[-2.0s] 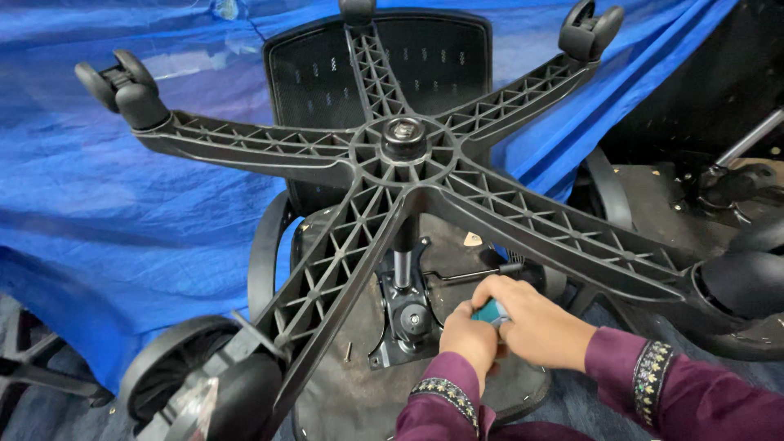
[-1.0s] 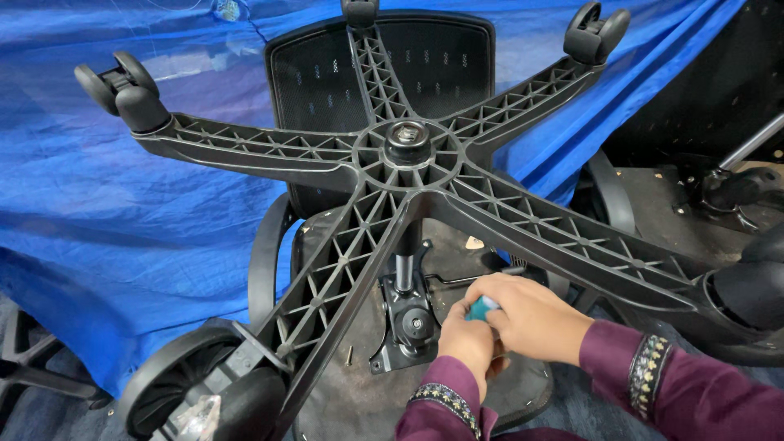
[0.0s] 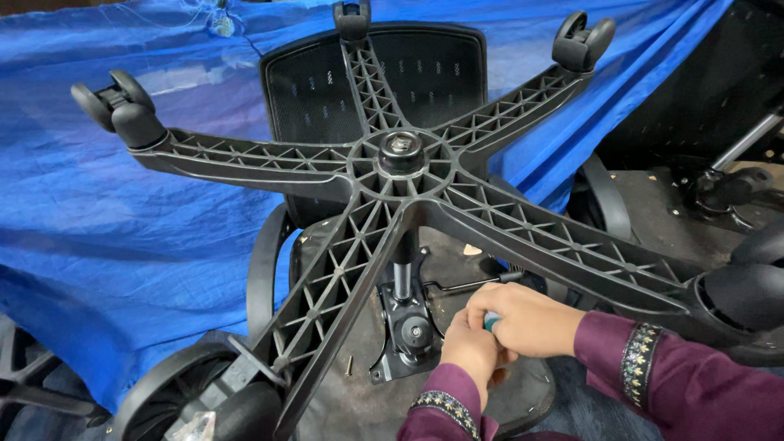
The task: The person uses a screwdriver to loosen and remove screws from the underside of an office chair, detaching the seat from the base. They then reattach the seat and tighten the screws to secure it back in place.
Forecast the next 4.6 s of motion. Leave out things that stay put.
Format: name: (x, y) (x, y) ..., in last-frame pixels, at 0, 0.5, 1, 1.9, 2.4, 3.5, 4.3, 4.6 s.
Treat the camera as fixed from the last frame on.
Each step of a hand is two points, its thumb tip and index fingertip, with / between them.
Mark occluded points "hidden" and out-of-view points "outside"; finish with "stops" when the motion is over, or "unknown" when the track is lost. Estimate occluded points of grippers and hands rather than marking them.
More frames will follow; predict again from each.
teal and white screwdriver: (490, 322) (489, 321) (484, 306) (475, 299) (478, 299) (469, 308) stops
left hand: (496, 330)/(492, 308) (503, 339)/(493, 309) (499, 325)/(484, 297) (498, 331)/(479, 294) (490, 317)/(476, 289) (450, 326)/(443, 311) (465, 326)/(456, 310) (473, 321)/(459, 296)
right hand: (496, 331)/(476, 331) (497, 332)/(475, 330) (474, 314)/(466, 294) (474, 308)/(477, 291) (475, 307)/(475, 296) (477, 317)/(463, 286) (459, 305)/(459, 290) (470, 315)/(456, 298)

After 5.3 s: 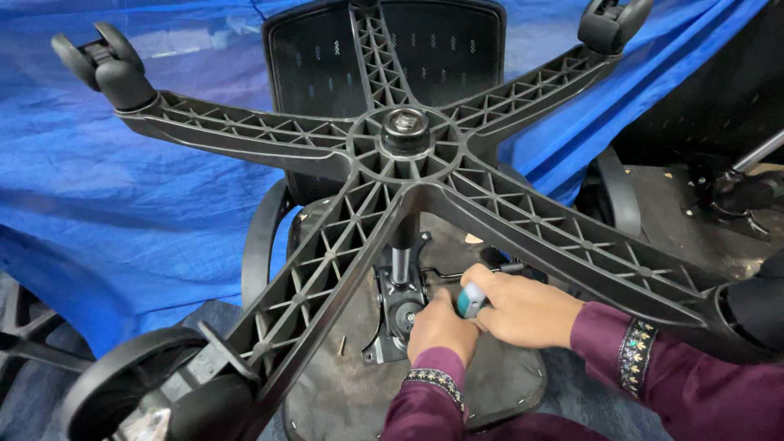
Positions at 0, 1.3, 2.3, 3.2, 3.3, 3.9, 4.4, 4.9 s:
teal and white screwdriver: (467, 301) (471, 287) (464, 303) (481, 304) (485, 306) (482, 306) (481, 308) (469, 308)
left hand: (481, 325)/(452, 308) (479, 301)/(462, 299) (489, 323)/(464, 291) (493, 307)/(476, 291) (495, 321)/(481, 297) (489, 330)/(471, 317) (492, 324)/(473, 308) (480, 318)/(461, 311)
right hand: (482, 316)/(468, 287) (471, 294)/(472, 271) (475, 308)/(464, 292) (490, 306)/(469, 286) (498, 313)/(473, 290) (489, 311)/(472, 303) (485, 308)/(465, 299) (476, 314)/(460, 298)

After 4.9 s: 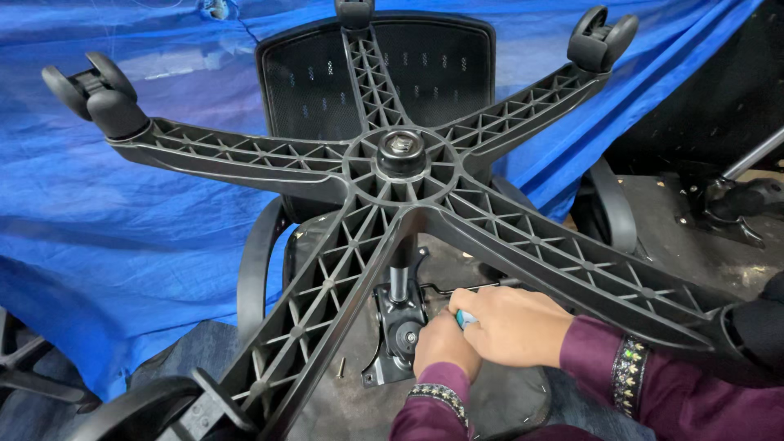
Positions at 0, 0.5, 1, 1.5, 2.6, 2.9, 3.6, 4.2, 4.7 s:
teal and white screwdriver: (464, 320) (471, 322) (472, 322) (476, 313) (471, 314) (480, 318) (480, 362) (454, 417) outside
left hand: (476, 329)/(457, 322) (486, 336)/(464, 317) (481, 337)/(463, 323) (481, 326)/(463, 317) (483, 336)/(454, 322) (480, 335)/(463, 330) (473, 373)/(462, 344) (429, 396)/(418, 387) (396, 415)/(390, 401)
right hand: (471, 327)/(455, 311) (469, 318)/(461, 314) (472, 325)/(458, 318) (470, 321)/(463, 309) (472, 327)/(469, 310) (478, 331)/(470, 315) (499, 386)/(494, 365) (485, 426)/(480, 420) (436, 383)/(438, 355)

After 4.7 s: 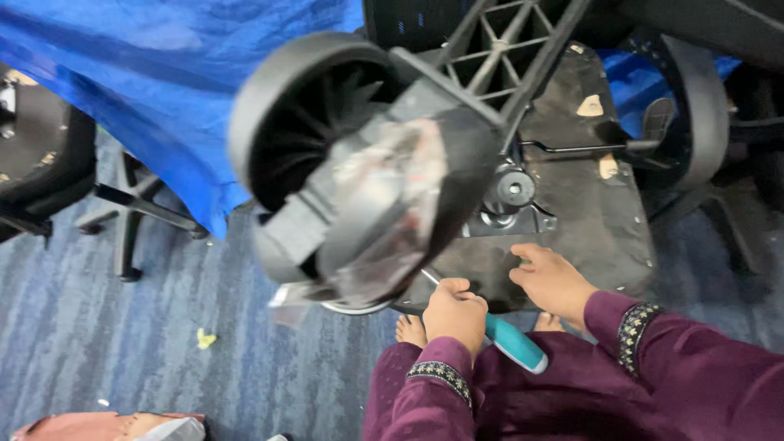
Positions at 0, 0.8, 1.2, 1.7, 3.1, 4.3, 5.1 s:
teal and white screwdriver: (499, 332) (493, 290) (512, 345) (506, 344) (481, 387) (489, 324) (479, 323)
black office chair with five-wheel base: (521, 104) (521, 104) (521, 104) (514, 95) (457, 162) (511, 93) (478, 80)
left hand: (472, 297)/(463, 285) (465, 260)/(458, 254) (481, 291)/(474, 286) (473, 308)/(449, 287) (450, 328)/(439, 297) (503, 266)/(495, 282) (479, 292)/(471, 281)
right hand: (513, 272)/(513, 247) (608, 199)/(591, 203) (625, 221)/(603, 229) (608, 273)/(610, 249) (603, 271)/(606, 248) outside/(706, 63) (703, 196)/(558, 207)

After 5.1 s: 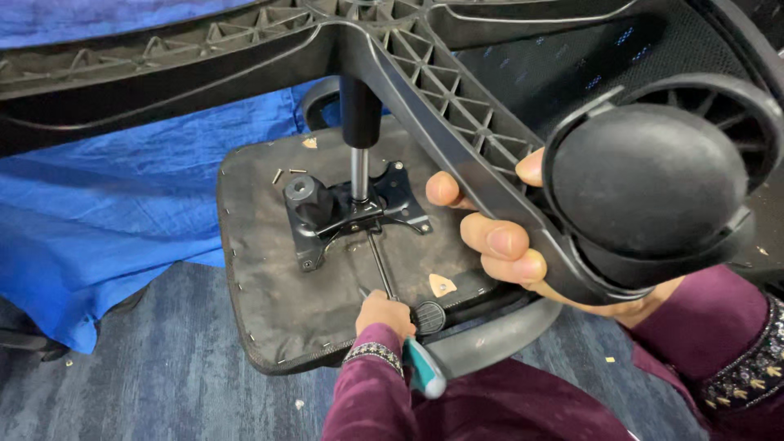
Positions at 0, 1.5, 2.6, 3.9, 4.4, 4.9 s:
teal and white screwdriver: (418, 361) (475, 283) (475, 258) (452, 224) stops
black office chair with five-wheel base: (360, 141) (385, 154) (385, 154) (385, 154) (407, 147) (410, 150)
left hand: (411, 330)/(401, 321) (429, 254)/(425, 240) (477, 250)/(451, 252) (457, 229)/(435, 218) (434, 184)/(413, 195) (370, 192)/(350, 185)
right hand: (532, 206)/(442, 235) (508, 293)/(497, 272) (496, 268)/(488, 247) (462, 236)/(452, 215) (458, 230)/(447, 213) (458, 230)/(448, 202)

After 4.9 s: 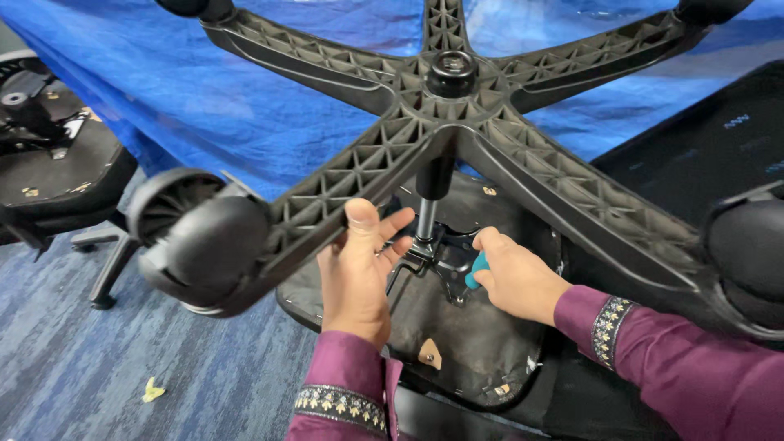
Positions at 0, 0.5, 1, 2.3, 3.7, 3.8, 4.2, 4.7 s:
left hand: (362, 202)/(372, 196) (478, 281)/(465, 257) (489, 342)/(477, 314) (474, 280)/(472, 263) (482, 289)/(476, 263) (481, 288)/(476, 260) (485, 290)/(471, 258) (485, 287)/(470, 253)
right hand: (476, 275)/(479, 247) (479, 284)/(483, 258) (477, 265)/(482, 240) (471, 266)/(480, 243) (481, 280)/(468, 264) (480, 279)/(467, 259) (478, 279)/(470, 256) (474, 268)/(481, 247)

